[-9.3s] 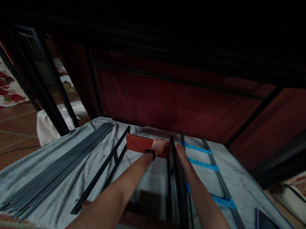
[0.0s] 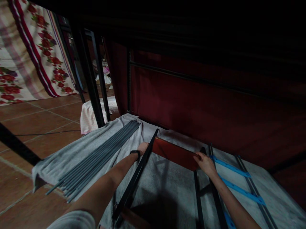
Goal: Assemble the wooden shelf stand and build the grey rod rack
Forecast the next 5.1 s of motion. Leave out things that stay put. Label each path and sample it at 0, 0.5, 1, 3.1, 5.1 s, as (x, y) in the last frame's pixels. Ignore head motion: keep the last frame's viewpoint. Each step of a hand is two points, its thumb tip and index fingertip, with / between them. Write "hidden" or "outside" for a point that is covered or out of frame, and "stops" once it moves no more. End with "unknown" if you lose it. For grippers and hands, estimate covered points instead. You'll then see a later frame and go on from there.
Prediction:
wooden two-tier shelf stand with black metal frame: (168, 186) (169, 185) (170, 185) (173, 179) (169, 182)
left hand: (149, 150)/(150, 151) (152, 149)/(151, 149) (143, 148)/(146, 147) (152, 135)/(150, 135) (154, 135)/(153, 136)
right hand: (196, 157)/(194, 154) (195, 156)/(194, 154) (196, 157)/(195, 155) (202, 157)/(201, 160) (202, 155)/(199, 157)

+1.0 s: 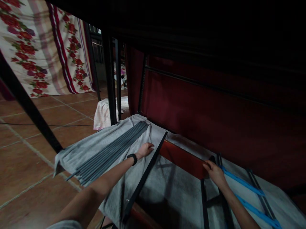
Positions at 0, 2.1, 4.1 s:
wooden two-tier shelf stand with black metal frame: (175, 190) (179, 184) (175, 187)
left hand: (151, 149)/(154, 149) (161, 137)/(159, 137) (163, 138)/(162, 138)
right hand: (204, 164)/(203, 162) (210, 165)/(209, 168) (211, 163)/(207, 165)

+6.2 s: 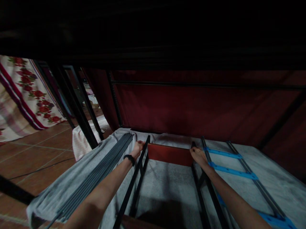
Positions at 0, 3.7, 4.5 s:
wooden two-tier shelf stand with black metal frame: (168, 186) (171, 189) (177, 162)
right hand: (192, 149)/(191, 151) (196, 148)/(196, 149) (225, 122)/(224, 122)

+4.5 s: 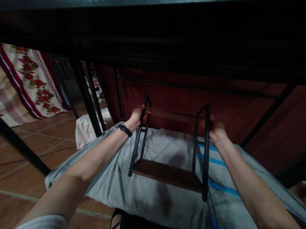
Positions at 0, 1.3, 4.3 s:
wooden two-tier shelf stand with black metal frame: (171, 148) (168, 147) (165, 145)
right hand: (210, 118)/(209, 118) (220, 147)/(211, 146) (200, 125)/(199, 128)

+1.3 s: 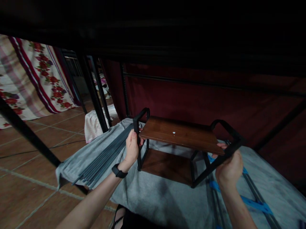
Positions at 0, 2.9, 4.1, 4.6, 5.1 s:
left hand: (134, 132)/(142, 131) (141, 125)/(141, 124) stops
right hand: (235, 152)/(224, 149) (210, 125)/(209, 129) (210, 124)/(213, 132) (227, 140)/(221, 141) (224, 152)/(219, 154)

